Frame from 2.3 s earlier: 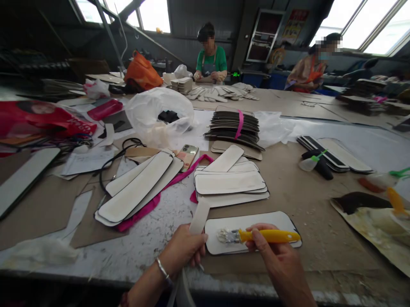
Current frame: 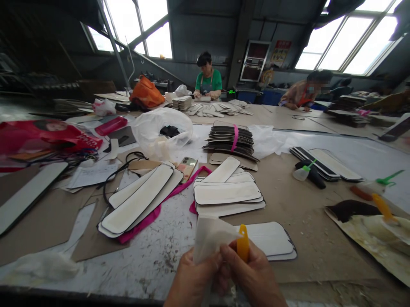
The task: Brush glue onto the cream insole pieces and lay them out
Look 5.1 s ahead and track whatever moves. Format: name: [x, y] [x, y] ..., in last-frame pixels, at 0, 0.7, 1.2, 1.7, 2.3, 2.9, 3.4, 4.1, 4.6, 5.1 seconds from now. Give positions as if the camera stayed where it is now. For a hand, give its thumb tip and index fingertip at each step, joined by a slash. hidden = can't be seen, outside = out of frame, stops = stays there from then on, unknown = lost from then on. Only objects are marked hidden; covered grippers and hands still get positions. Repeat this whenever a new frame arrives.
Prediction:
yellow-handled glue brush: [243, 247] [256, 250] [281, 253] [278, 248] [223, 228] [233, 235] [276, 232] [284, 228] [313, 235] [334, 247]
bunch of translucent strips: [208, 241] [211, 248] [199, 243] [188, 239] [193, 232] [195, 230] [201, 234] [202, 233] [189, 227] [217, 212]
translucent strip: hidden [237, 240] [257, 244] [269, 266] [255, 260] [254, 260] [242, 246] [243, 246] [254, 232] [256, 234]
left hand: [227, 248]/[226, 259] [232, 258]/[226, 267] unknown
right hand: [224, 246]/[228, 255] [240, 239]/[235, 251] [272, 228]/[261, 231] [262, 249]/[278, 264] [221, 238]/[228, 244] [237, 240]/[240, 244] [278, 235]/[279, 239] [285, 233]/[287, 237] [300, 232]/[294, 229] [311, 242]/[295, 231]

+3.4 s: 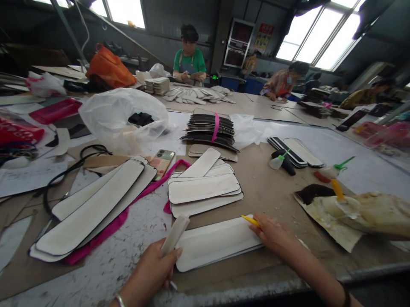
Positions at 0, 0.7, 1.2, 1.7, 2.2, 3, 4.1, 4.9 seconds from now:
yellow-handled glue brush: [252, 222] [259, 217] [284, 225] [303, 245] [262, 219] [256, 221] [266, 218] [280, 219]
bunch of translucent strips: [174, 237] [175, 236] [160, 233] [191, 212] [181, 219] [188, 222] [190, 226] [154, 231]
cream insole piece: [219, 241] [219, 241] [219, 241] [219, 241] [219, 241] [219, 241] [223, 236] [216, 250]
translucent strip: [219, 239] [221, 239] [230, 227] [231, 235] [220, 237] [218, 237] [222, 236] [226, 239]
left hand: [183, 247]/[178, 254] [185, 247]/[175, 261] [175, 238]/[171, 250] [193, 230]/[190, 233] [182, 238]/[174, 241] [184, 237]/[180, 242] [183, 239]/[186, 240] [173, 240]/[166, 244]
right hand: [253, 224]/[254, 228] [260, 222]/[261, 225] [272, 224]/[267, 221] [283, 241]/[268, 228] [254, 221]/[258, 229] [251, 221]/[254, 227] [262, 218]/[261, 224] [258, 221]/[265, 224]

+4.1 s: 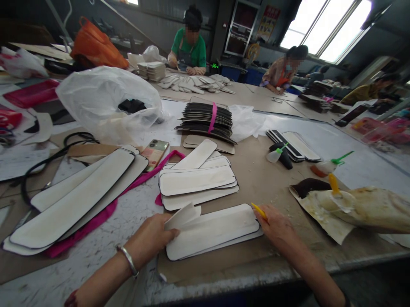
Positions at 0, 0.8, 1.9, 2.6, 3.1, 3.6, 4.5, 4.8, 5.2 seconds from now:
yellow-handled glue brush: [260, 211] [275, 212] [262, 224] [237, 258] [245, 264] [229, 266] [269, 219] [256, 172] [252, 204]
bunch of translucent strips: [182, 218] [142, 224] [155, 239] [147, 242] [153, 239] [154, 238] [144, 221] [146, 166] [170, 223]
cream insole piece: [213, 231] [218, 234] [205, 253] [200, 250] [200, 250] [200, 249] [203, 229] [204, 177] [200, 175]
translucent strip: [215, 229] [220, 230] [206, 249] [201, 247] [200, 247] [200, 247] [203, 228] [204, 176] [200, 175]
left hand: [174, 232]/[177, 233] [161, 233]/[155, 237] [168, 251]/[156, 271] [164, 261]/[160, 269] [168, 255]/[158, 274] [169, 254]/[159, 271] [159, 239]/[149, 254] [163, 180]/[154, 194] [176, 233]/[169, 240]
right hand: [257, 211]/[255, 216] [252, 215]/[260, 217] [248, 227]/[251, 231] [241, 248]/[230, 233] [250, 250]/[237, 234] [246, 249]/[229, 232] [253, 215]/[250, 216] [246, 174]/[249, 185] [254, 189]/[240, 202]

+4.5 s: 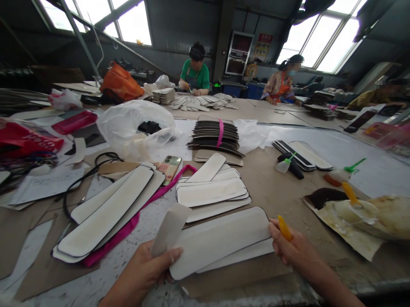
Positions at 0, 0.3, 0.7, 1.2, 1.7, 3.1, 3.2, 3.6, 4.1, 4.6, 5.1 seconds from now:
yellow-handled glue brush: [286, 231] [267, 183] [267, 214] [346, 280] [236, 260] [269, 273] [246, 288] [246, 275] [296, 268] [236, 262] [245, 268]
bunch of translucent strips: [170, 231] [169, 181] [189, 234] [196, 279] [187, 246] [188, 250] [187, 250] [186, 247] [182, 245] [194, 260] [206, 261]
cream insole piece: [220, 241] [218, 190] [214, 187] stops
cream insole piece: [240, 254] [240, 254] [240, 254] [235, 242] [238, 254] stops
translucent strip: [220, 240] [218, 189] [214, 187] stops
left hand: [184, 247]/[175, 263] [184, 193]/[176, 206] [195, 245]/[190, 252] [195, 277]/[199, 285] [195, 262]/[190, 283] [196, 265]/[190, 285] [196, 265]/[190, 286] [193, 264]/[189, 281] [190, 259]/[186, 270] [213, 274]/[211, 289] [227, 272]/[219, 284]
right hand: [269, 227]/[266, 228] [258, 186]/[261, 197] [267, 199]/[255, 213] [387, 250]/[334, 265] [231, 254]/[231, 256] [260, 270]/[255, 257] [242, 281]/[234, 270] [231, 266]/[228, 264] [283, 255]/[275, 255] [213, 262]/[215, 269] [226, 261]/[226, 273]

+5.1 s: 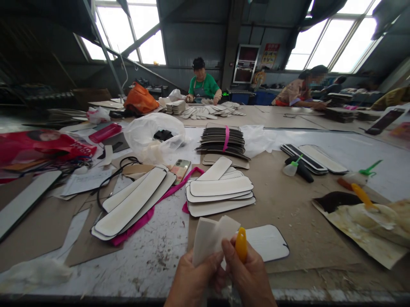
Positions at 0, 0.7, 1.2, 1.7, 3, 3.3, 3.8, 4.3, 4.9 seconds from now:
yellow-handled glue brush: [241, 248] [251, 261] [252, 260] [334, 280] [291, 259] [223, 244] [214, 242] [211, 240] [210, 236]
bunch of translucent strips: [208, 241] [218, 258] [212, 255] [182, 260] [161, 273] [179, 246] [187, 239] [188, 236] [192, 238]
translucent strip: hidden hidden [236, 236] [286, 272] [271, 262] [253, 277] [249, 272] [251, 272] [262, 277]
left hand: [225, 250]/[220, 263] [234, 263]/[227, 273] [231, 261]/[227, 269] [196, 257]/[197, 278] [180, 269]/[171, 274] [194, 250]/[190, 259] [197, 251]/[196, 256] [197, 251]/[194, 253] [203, 248]/[203, 248]
right hand: [224, 240]/[226, 253] [235, 243]/[233, 246] [235, 239]/[242, 246] [307, 258]/[313, 266] [268, 258]/[277, 279] [217, 249]/[225, 260] [212, 245]/[217, 252] [211, 243]/[215, 249] [213, 242]/[216, 248]

